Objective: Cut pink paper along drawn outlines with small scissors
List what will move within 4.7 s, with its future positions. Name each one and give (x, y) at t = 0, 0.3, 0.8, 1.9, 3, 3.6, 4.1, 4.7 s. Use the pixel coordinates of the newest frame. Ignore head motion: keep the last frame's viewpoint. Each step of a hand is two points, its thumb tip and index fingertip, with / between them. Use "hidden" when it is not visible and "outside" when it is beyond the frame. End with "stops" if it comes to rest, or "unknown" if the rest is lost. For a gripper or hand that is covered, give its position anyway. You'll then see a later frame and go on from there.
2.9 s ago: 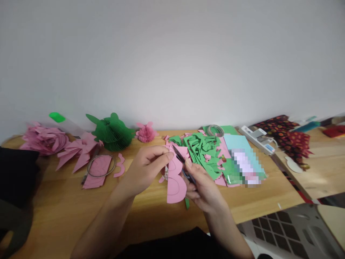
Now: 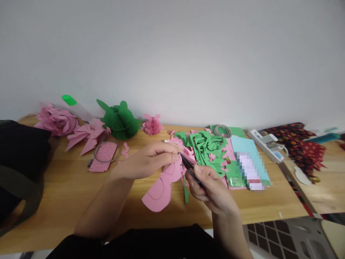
small black scissors: (190, 168) (191, 168) (192, 168) (189, 165) (212, 166) (207, 189) (197, 170) (204, 171)
pink paper with drawn curved outlines: (166, 182) (163, 181) (172, 178) (167, 171) (189, 171) (191, 194) (181, 170) (188, 183)
left hand: (179, 156)/(171, 170) (180, 157)/(172, 170) (180, 153)/(166, 165) (174, 150)/(167, 161) (198, 157)/(190, 164) (176, 168)/(168, 177) (188, 177)/(192, 183) (190, 185)/(183, 179)
right hand: (195, 165)/(194, 185) (194, 166)/(194, 184) (197, 165)/(195, 183) (194, 162)/(192, 182) (221, 164)/(204, 172) (194, 192)/(196, 193) (186, 171)/(192, 180) (190, 177)/(192, 178)

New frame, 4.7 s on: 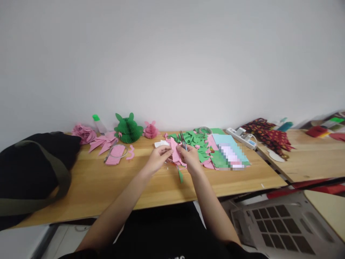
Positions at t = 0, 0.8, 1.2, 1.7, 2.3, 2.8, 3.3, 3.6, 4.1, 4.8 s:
small black scissors: (184, 142) (183, 129) (180, 126) (180, 114) (195, 116) (184, 137) (163, 122) (168, 124) (170, 123) (171, 123)
pink paper with drawn curved outlines: (176, 152) (167, 147) (169, 133) (168, 127) (149, 113) (156, 114) (151, 109) (155, 110) (157, 113) (157, 113)
left hand: (176, 151)/(172, 151) (167, 146)/(165, 151) (167, 132)/(168, 136) (167, 122)/(165, 128) (155, 113)/(154, 117) (164, 114)/(159, 120) (157, 108)/(158, 113) (162, 109)/(162, 114) (163, 111)/(164, 115) (163, 112)/(162, 116)
right hand: (176, 146)/(179, 150) (176, 130)/(177, 137) (174, 128)/(174, 136) (173, 118)/(174, 126) (198, 113)/(191, 122) (185, 133)/(184, 146) (163, 121)/(164, 133) (169, 119)/(166, 133) stops

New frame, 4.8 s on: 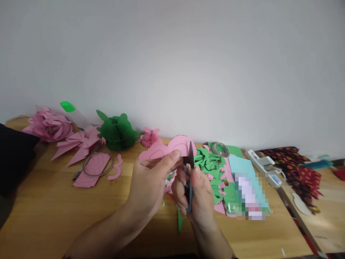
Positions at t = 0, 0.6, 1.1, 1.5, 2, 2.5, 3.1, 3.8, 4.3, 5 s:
small black scissors: (190, 168) (200, 187) (200, 187) (198, 185) (197, 186) (199, 186) (198, 187) (198, 186) (198, 189) (198, 191)
pink paper with drawn curved outlines: (169, 149) (185, 165) (184, 165) stops
left hand: (183, 150)/(178, 159) (203, 171)/(197, 173) (197, 171)/(192, 174) (195, 170)/(190, 172) (194, 170)/(189, 173) (195, 171)/(190, 174) (194, 171)/(191, 175) (193, 171)/(189, 175) (198, 173)/(191, 176) (194, 173)/(186, 179)
right hand: (193, 166)/(180, 186) (207, 183)/(194, 200) (207, 181)/(190, 197) (205, 181)/(189, 196) (205, 181)/(189, 198) (205, 180)/(190, 197) (205, 182)/(189, 198) (205, 182)/(191, 199) (205, 185)/(191, 202) (205, 189)/(191, 205)

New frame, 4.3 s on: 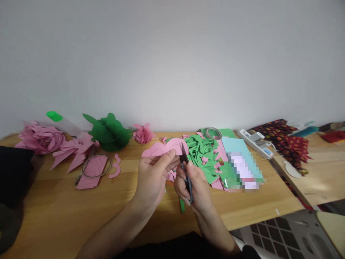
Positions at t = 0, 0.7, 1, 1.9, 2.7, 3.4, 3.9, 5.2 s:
pink paper with drawn curved outlines: (165, 148) (167, 147) (166, 146) (166, 144) (169, 144) (173, 145) (173, 144) (176, 143)
left hand: (180, 151)/(176, 156) (178, 152)/(172, 159) (179, 152)/(172, 160) (174, 149)/(171, 158) (173, 150)/(170, 159) (174, 153)/(171, 164) (173, 152)/(170, 161) (174, 153)/(173, 163)
right hand: (190, 161)/(181, 179) (191, 165)/(182, 182) (191, 165)/(182, 183) (189, 167)/(181, 185) (191, 167)/(183, 185) (191, 166)/(184, 186) (191, 168)/(184, 188) (190, 169)/(183, 188)

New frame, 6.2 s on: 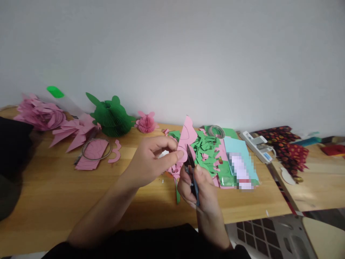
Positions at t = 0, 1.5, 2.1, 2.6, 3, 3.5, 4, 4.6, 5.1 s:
small black scissors: (191, 168) (187, 174) (190, 173) (189, 173) (189, 174) (192, 178) (199, 178) (209, 164) (209, 158)
pink paper with drawn curved outlines: (186, 140) (186, 151) (188, 152) (187, 152) (188, 155) (193, 163) (196, 165) (194, 163) (191, 165)
left hand: (184, 153)/(178, 163) (179, 158)/(170, 170) (182, 159)/(174, 174) (180, 158)/(172, 173) (180, 160)/(173, 173) (186, 166)/(177, 175) (193, 167)/(184, 170) (192, 163)/(185, 166) (183, 157)/(182, 161)
right hand: (197, 166)/(187, 185) (194, 174)/(190, 193) (194, 169)/(189, 190) (194, 170)/(189, 190) (194, 171)/(190, 190) (196, 175)/(195, 193) (203, 171)/(199, 187) (212, 158)/(200, 165) (199, 159)/(200, 164)

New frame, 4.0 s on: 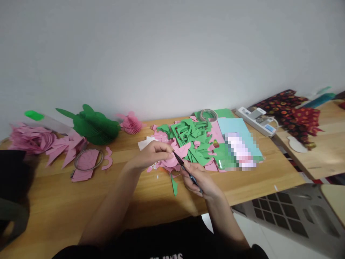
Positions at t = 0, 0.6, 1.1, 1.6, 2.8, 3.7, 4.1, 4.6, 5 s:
small black scissors: (184, 167) (194, 150) (195, 145) (179, 143) (154, 154) (150, 153) (149, 154) (148, 154) (150, 156)
pink paper with drawn curved outlines: (178, 155) (181, 153) (178, 155) (169, 159) (148, 133) (145, 131) (144, 132) (143, 133) (142, 136)
left hand: (175, 158)/(168, 162) (178, 154)/(173, 158) (170, 149)/(170, 153) (168, 152)/(162, 159) (138, 139)/(139, 142) (134, 140)/(135, 145) (133, 139)/(134, 143) (133, 139)/(134, 141) (130, 139)/(131, 140)
right hand: (185, 160)/(187, 176) (194, 145)/(187, 154) (184, 148)/(187, 153) (168, 152)/(173, 156) (154, 150)/(152, 170) (148, 152)/(148, 171) (148, 152)/(150, 172) (147, 153)/(150, 173) (149, 155)/(151, 173)

